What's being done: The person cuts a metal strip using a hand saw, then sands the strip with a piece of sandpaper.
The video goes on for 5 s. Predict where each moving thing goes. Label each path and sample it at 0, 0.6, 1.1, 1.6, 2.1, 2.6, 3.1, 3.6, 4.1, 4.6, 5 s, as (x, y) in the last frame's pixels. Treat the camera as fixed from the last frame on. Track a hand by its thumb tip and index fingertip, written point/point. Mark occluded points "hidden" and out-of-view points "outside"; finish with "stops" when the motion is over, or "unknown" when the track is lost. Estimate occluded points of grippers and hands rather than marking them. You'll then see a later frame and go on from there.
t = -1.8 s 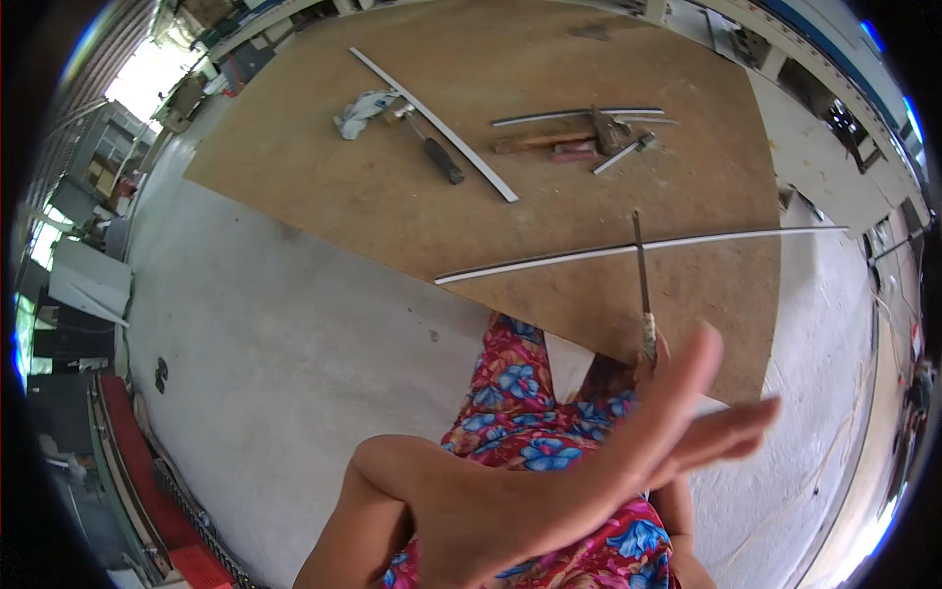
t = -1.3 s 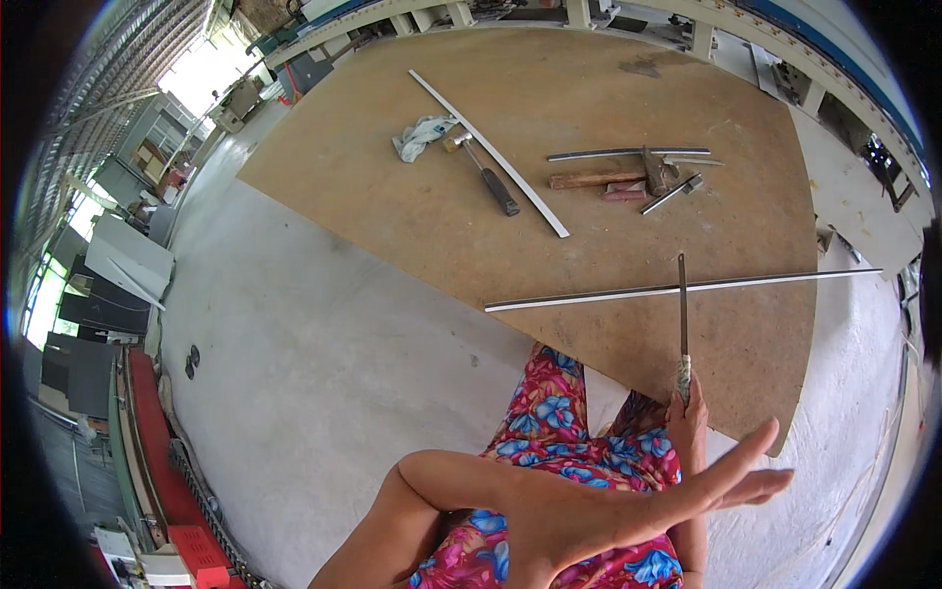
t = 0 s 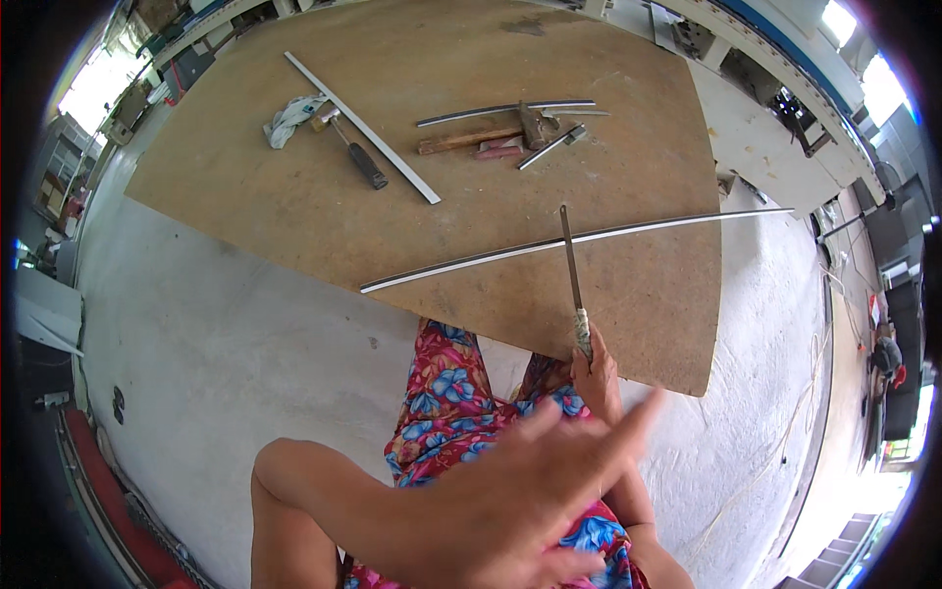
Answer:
hand saw with cloth-wrapped handle: (574, 283) (574, 283) (573, 282) (573, 282) (511, 301) (509, 306) (506, 302) (492, 265) (522, 338) (553, 302) (530, 307)
long silver metal strip: (567, 241) (567, 241) (567, 241) (567, 241) (571, 250) (572, 251) (571, 251) (573, 252) (574, 251) (542, 255) (538, 255)
left hand: (618, 561)/(701, 441) (433, 369)/(429, 355) (394, 376)/(399, 349) (441, 271)/(439, 239) (479, 279)/(480, 265) (484, 280)/(484, 267) (484, 280)/(482, 272) (485, 282)/(483, 274) (484, 281)/(482, 273) (425, 290)/(424, 277) (483, 276)/(482, 259)
right hand: (580, 353)/(587, 325) (578, 352)/(585, 324) (579, 350)/(586, 323) (576, 353)/(586, 323) (530, 375)/(537, 337) (530, 380)/(535, 335) (525, 375)/(532, 331) (509, 334)/(516, 292) (553, 416)/(556, 373) (569, 375)/(578, 336) (550, 379)/(557, 338)

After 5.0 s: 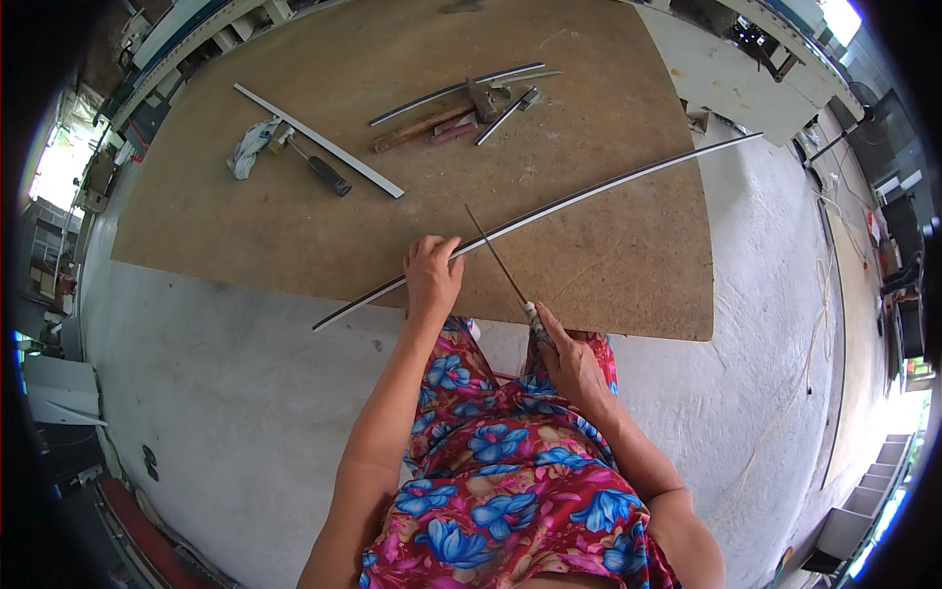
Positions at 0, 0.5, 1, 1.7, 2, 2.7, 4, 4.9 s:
hand saw with cloth-wrapped handle: (512, 280) (508, 282) (489, 254) (571, 278) (602, 241) (596, 213) (623, 219) (616, 213)
long silver metal strip: (509, 227) (511, 226) (511, 226) (507, 229) (481, 244) (210, 219) (271, 220) (247, 230)
left hand: (461, 258)/(456, 241) (470, 249)/(466, 241) (471, 249)/(467, 243) (476, 249)/(466, 242) (459, 262)/(443, 258) (259, 313)/(262, 303) (299, 229)/(289, 227) (367, 292)/(367, 283)
right hand: (547, 349)/(545, 306) (541, 351)/(539, 310) (521, 320)/(521, 277) (581, 360)/(588, 328) (600, 328)/(609, 289) (595, 302)/(603, 265) (618, 290)/(628, 265) (611, 281)/(623, 259)

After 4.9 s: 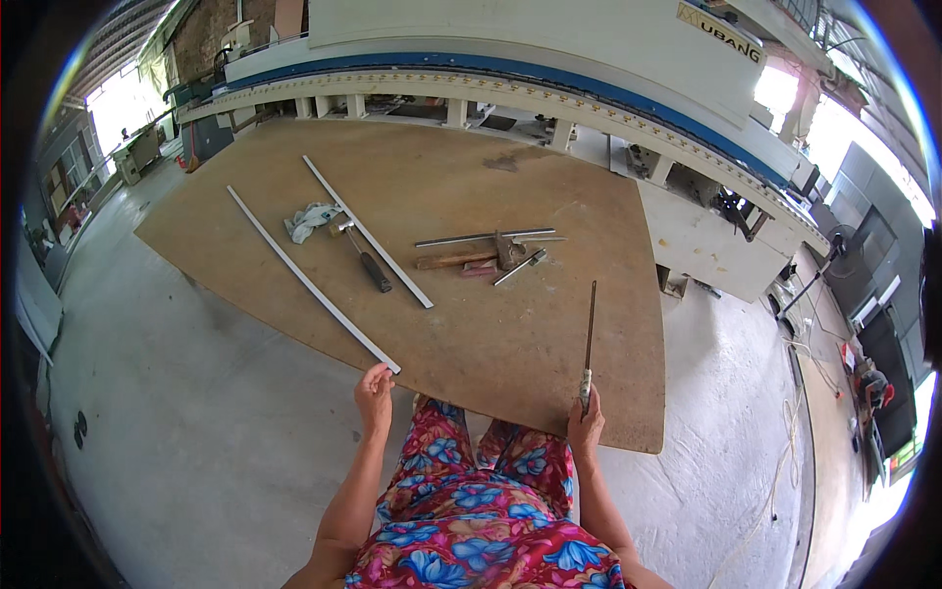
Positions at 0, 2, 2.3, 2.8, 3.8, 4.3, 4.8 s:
reddish-brown sandpaper: (480, 268) (480, 268) (485, 276) (485, 324) (519, 377) (518, 388) (517, 386)
left hand: (386, 371)/(386, 364) (469, 284)/(469, 271) (472, 286)/(470, 280) (471, 330)/(468, 325) (503, 379)/(503, 380) (502, 388)/(500, 387) (498, 387)/(495, 386)
right hand: (578, 400)/(590, 384) (579, 412)/(590, 397) (577, 412)/(589, 395) (584, 383)/(597, 360) (523, 393)/(527, 390) (513, 399)/(514, 382) (519, 393)/(515, 394)

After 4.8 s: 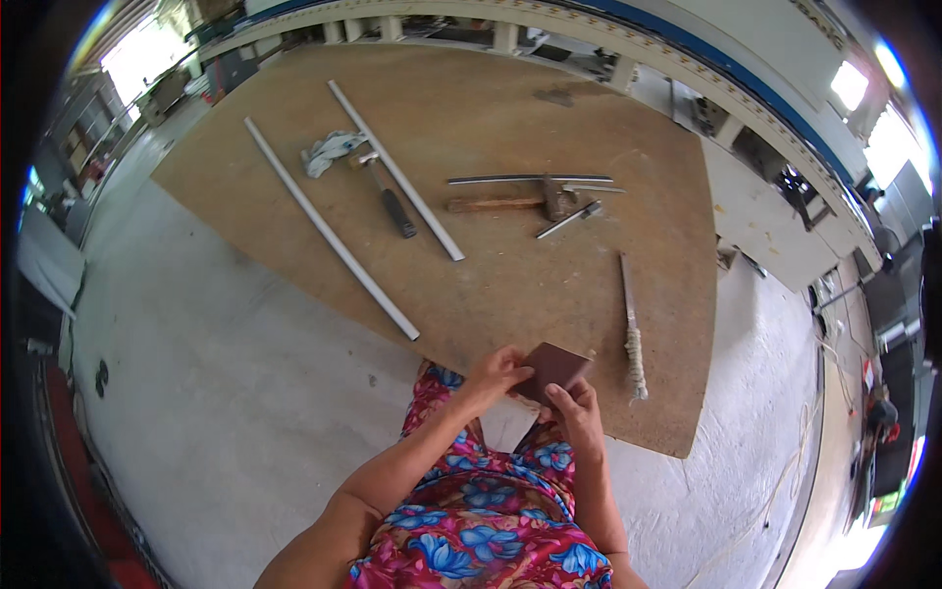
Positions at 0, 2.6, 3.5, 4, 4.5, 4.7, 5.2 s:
long silver metal strip: (322, 228) hidden (472, 298) (470, 298) (482, 304) (487, 300) (527, 304)
reddish-brown sandpaper: (551, 373) (648, 380) (480, 344) (476, 341) (476, 321) (527, 317) (537, 308)
right hand: (552, 382)/(547, 380) (640, 388)/(639, 381) (488, 408)/(476, 307) (483, 370)/(475, 287) (479, 335)/(497, 300) (527, 334)/(545, 306) (523, 328)/(549, 271)

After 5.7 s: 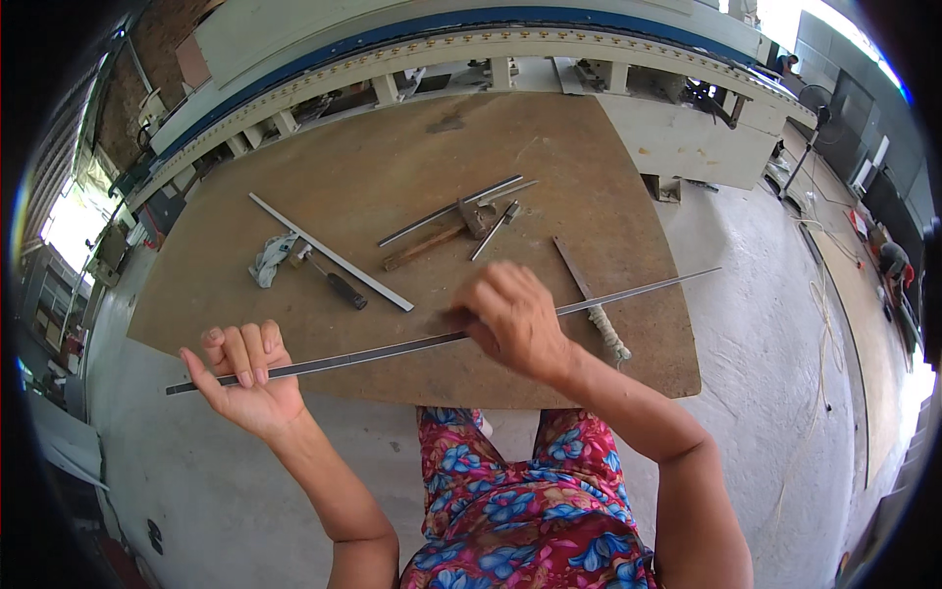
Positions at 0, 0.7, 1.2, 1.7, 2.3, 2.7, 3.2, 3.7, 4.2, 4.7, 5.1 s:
long silver metal strip: (456, 336) (478, 332) (452, 303) (428, 300) (433, 300) (381, 332) (296, 340) (92, 273) (374, 284) (391, 310) (387, 320)
reddish-brown sandpaper: (461, 317) (446, 345) (574, 286) (564, 287) (593, 286) (441, 315) (653, 267) (671, 232) (696, 215) (565, 283) (550, 295)
left hand: (183, 349)/(215, 345) (174, 340)/(208, 344) (96, 319)/(110, 313) (71, 299)/(85, 290) (61, 347)/(82, 318) (214, 346)/(249, 300) (78, 370)/(101, 348) unknown
right hand: (474, 315)/(475, 297) (447, 360)/(452, 334) (565, 299)/(561, 286) (552, 297)/(550, 283) (573, 296)/(567, 277) (460, 324)/(450, 306) (653, 275)/(648, 266) (668, 232)/(671, 213) (685, 220)/(688, 188) (576, 288)/(557, 273) (566, 299)/(544, 286)

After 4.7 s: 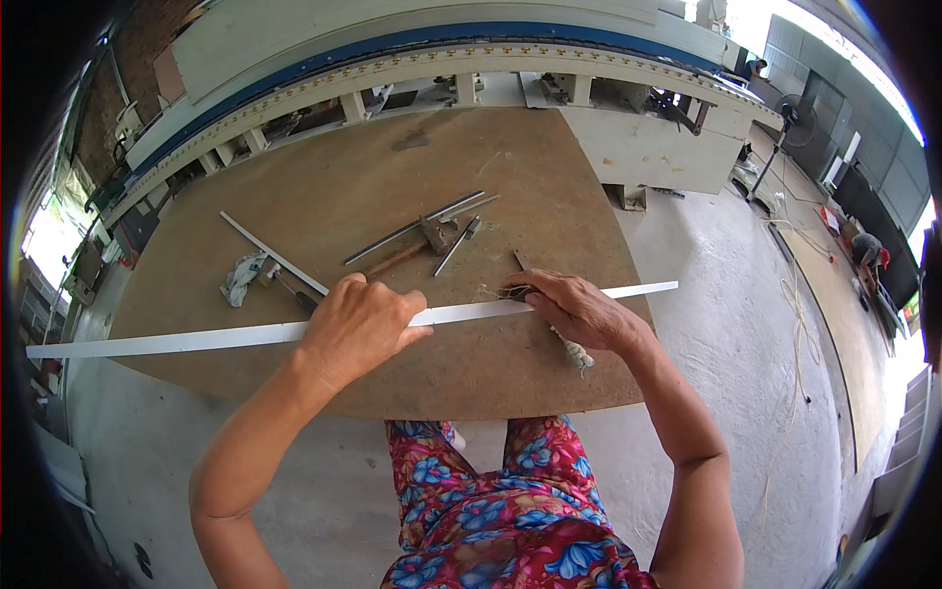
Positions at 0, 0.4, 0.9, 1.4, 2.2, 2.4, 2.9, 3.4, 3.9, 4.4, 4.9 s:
long silver metal strip: (353, 324) (350, 334) (356, 340) (380, 314) (409, 247) (474, 294) (458, 304) (475, 308) (460, 304) (494, 272) (483, 284)
reddish-brown sandpaper: (520, 293) (506, 306) (502, 329) (539, 304) (541, 264) (516, 279) (506, 275) (488, 293) (471, 305) (488, 281) (615, 180)
left hand: (422, 336)/(397, 321) (423, 345)/(397, 329) (422, 354)/(396, 341) (330, 327)/(309, 316) (400, 292)/(391, 312) (472, 323)/(462, 349) (462, 328)/(452, 357) (472, 330)/(469, 363) (453, 326)/(462, 360) (462, 323)/(465, 348) (380, 354)/(372, 378)
right hand: (530, 298)/(512, 284) (522, 309)/(501, 298) (510, 341)/(497, 321) (545, 317)/(538, 292) (563, 251)/(543, 259) (533, 252)/(516, 264) (527, 263)/(507, 267) (507, 280)/(478, 279) (490, 297)/(461, 283) (495, 275)/(483, 254) (623, 173)/(614, 168)

